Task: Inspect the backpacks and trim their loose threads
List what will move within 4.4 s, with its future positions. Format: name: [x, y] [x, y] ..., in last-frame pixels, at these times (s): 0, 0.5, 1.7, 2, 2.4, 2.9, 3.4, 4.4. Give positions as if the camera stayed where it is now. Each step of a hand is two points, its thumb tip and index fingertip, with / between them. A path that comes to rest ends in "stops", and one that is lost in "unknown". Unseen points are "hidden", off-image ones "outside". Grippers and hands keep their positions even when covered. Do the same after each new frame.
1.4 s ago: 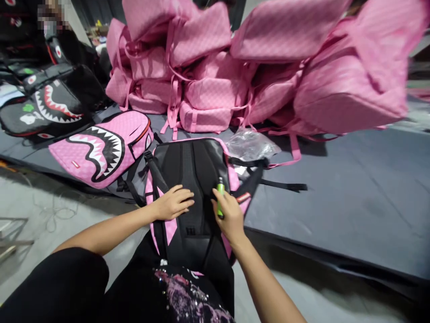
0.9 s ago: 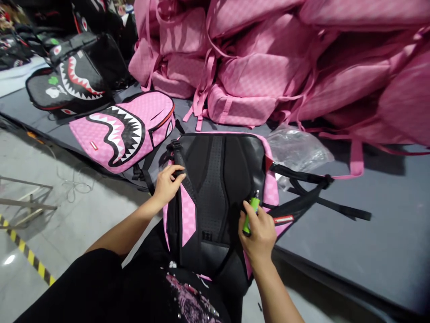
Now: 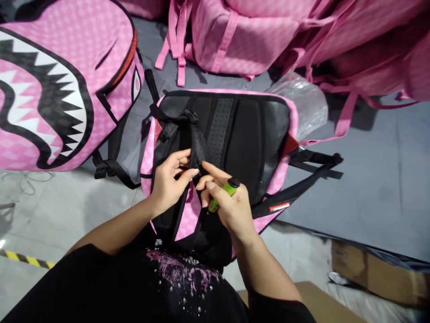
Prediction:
pink checkered backpack with black padded back: [216, 166] [217, 165] [221, 162] [220, 162] [220, 159] stops
green marker pen with black ends: [224, 195] [229, 178] [230, 162] [226, 156] [230, 174] [207, 182] [215, 187] [226, 173]
right hand: [206, 180]/[201, 163] [210, 172]/[206, 170] [199, 165]/[213, 166] [193, 167]/[216, 167] [211, 165]/[208, 168] [204, 170]/[200, 172] [212, 172]/[201, 169] [204, 169]/[203, 169]

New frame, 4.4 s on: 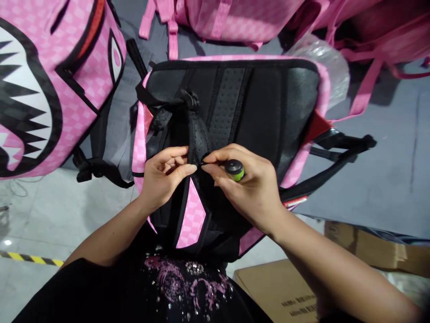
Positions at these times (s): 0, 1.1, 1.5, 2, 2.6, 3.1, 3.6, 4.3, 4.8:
pink checkered backpack with black padded back: [225, 151] [230, 166] [227, 166] [226, 160] [229, 165] [228, 192] [219, 208] [221, 198] [224, 202]
green marker pen with black ends: [235, 170] [234, 164] [241, 154] [231, 148] [243, 164] [162, 190] [183, 202] [186, 209] [207, 198]
left hand: [197, 168]/[190, 151] [196, 171]/[201, 156] [195, 171]/[205, 162] [196, 170]/[201, 170] [198, 176]/[203, 168] [165, 190]/[161, 172] [157, 201]/[158, 181] [160, 201]/[156, 184] [164, 205]/[157, 200]
right hand: [206, 166]/[205, 166] [198, 168]/[214, 174] [197, 177]/[232, 166] [192, 171]/[223, 168] [199, 173]/[216, 174] [172, 187]/[162, 189] [163, 201]/[162, 207] [169, 205]/[168, 214] [172, 202]/[177, 198]

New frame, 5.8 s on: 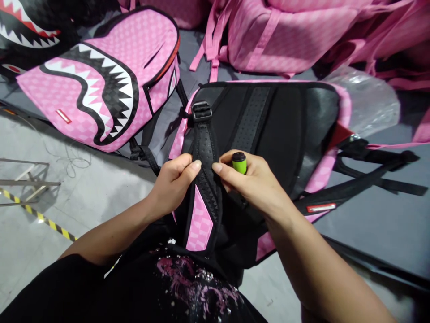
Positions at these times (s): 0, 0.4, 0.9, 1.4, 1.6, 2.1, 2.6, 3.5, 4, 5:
pink checkered backpack with black padded back: [247, 166] [246, 171] [244, 174] [256, 172] [253, 172] [255, 175] [252, 173] [252, 176] [249, 177] [249, 170]
green marker pen with black ends: [239, 164] [240, 167] [223, 169] [234, 158] [283, 184] [262, 218] [256, 207] [268, 182] [250, 160] [242, 154]
left hand: [202, 161]/[183, 178] [200, 157]/[190, 177] [202, 160]/[195, 176] [200, 158]/[204, 166] [200, 155]/[198, 167] [206, 163]/[191, 179] [204, 160]/[191, 174] [204, 160]/[186, 178] [211, 166]/[188, 183] [212, 167]/[190, 180]
right hand: [205, 167]/[219, 171] [202, 171]/[218, 175] [201, 184]/[217, 174] [202, 160]/[215, 161] [235, 167]/[223, 161] [221, 203]/[196, 200] [224, 187]/[198, 172] [225, 176]/[234, 185] [207, 172]/[240, 175] [211, 173]/[234, 173]

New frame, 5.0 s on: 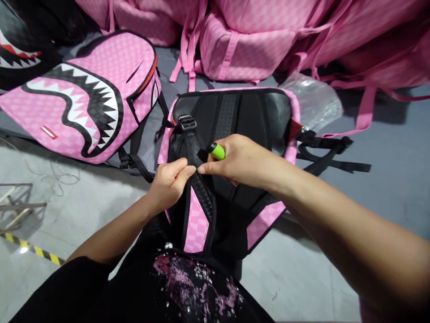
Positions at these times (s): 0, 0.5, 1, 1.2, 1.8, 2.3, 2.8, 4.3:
pink checkered backpack with black padded back: [225, 164] [226, 161] [228, 162] [227, 162] [222, 173] [223, 178] [224, 171] [221, 158]
green marker pen with black ends: [218, 152] [221, 149] [228, 154] [228, 156] [252, 180] [247, 171] [240, 170] [331, 188]
left hand: [194, 165]/[177, 180] [197, 165]/[180, 179] [186, 163]/[190, 168] [187, 164]/[191, 170] [194, 166]/[187, 166] [195, 176]/[190, 171] [198, 178]/[190, 182] [264, 173]/[267, 167]
right hand: [194, 172]/[213, 168] [192, 176]/[220, 166] [196, 175]/[219, 172] [197, 174]/[221, 171] [226, 161]/[228, 170] [250, 158]/[232, 164] [217, 170]/[219, 172] [308, 168]/[293, 173]

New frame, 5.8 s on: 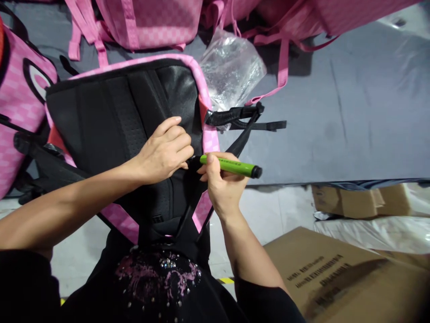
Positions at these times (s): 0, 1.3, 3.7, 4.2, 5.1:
pink checkered backpack with black padded back: [138, 148] [141, 150] [149, 186] [145, 171] [167, 168]
green marker pen with black ends: [228, 166] [233, 168] hidden [230, 189] [237, 220]
left hand: [196, 163]/[185, 162] [198, 160]/[186, 150] [70, 178]/[72, 186] [106, 185]/[104, 176] [236, 211]/[239, 208]

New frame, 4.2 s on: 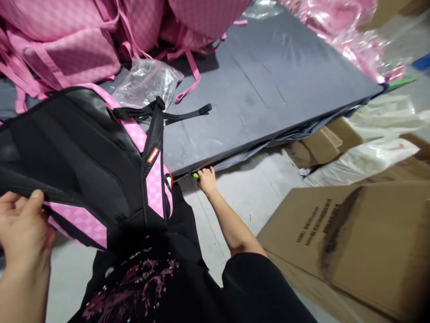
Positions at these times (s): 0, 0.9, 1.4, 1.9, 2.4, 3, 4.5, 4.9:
pink checkered backpack with black padded back: [75, 166] [97, 161] [97, 161] [97, 161] [97, 161] [103, 185] [123, 181] [144, 209]
green marker pen with black ends: [197, 176] [211, 200] [211, 194] [212, 195] [212, 193] [176, 196] [172, 194] hidden
left hand: [51, 188]/[53, 186] [200, 189]/[205, 187] [180, 202]/[177, 188] [184, 226]/[184, 207] [190, 230]/[195, 213] [18, 209]/[23, 205] [120, 172]/[123, 153] [135, 193]/[130, 178]
right hand: [199, 180]/[197, 178] [215, 201]/[211, 199] [214, 196]/[208, 189] [216, 198]/[209, 190] [217, 195]/[210, 184] [168, 197]/[165, 191] [165, 194]/[168, 192] unknown

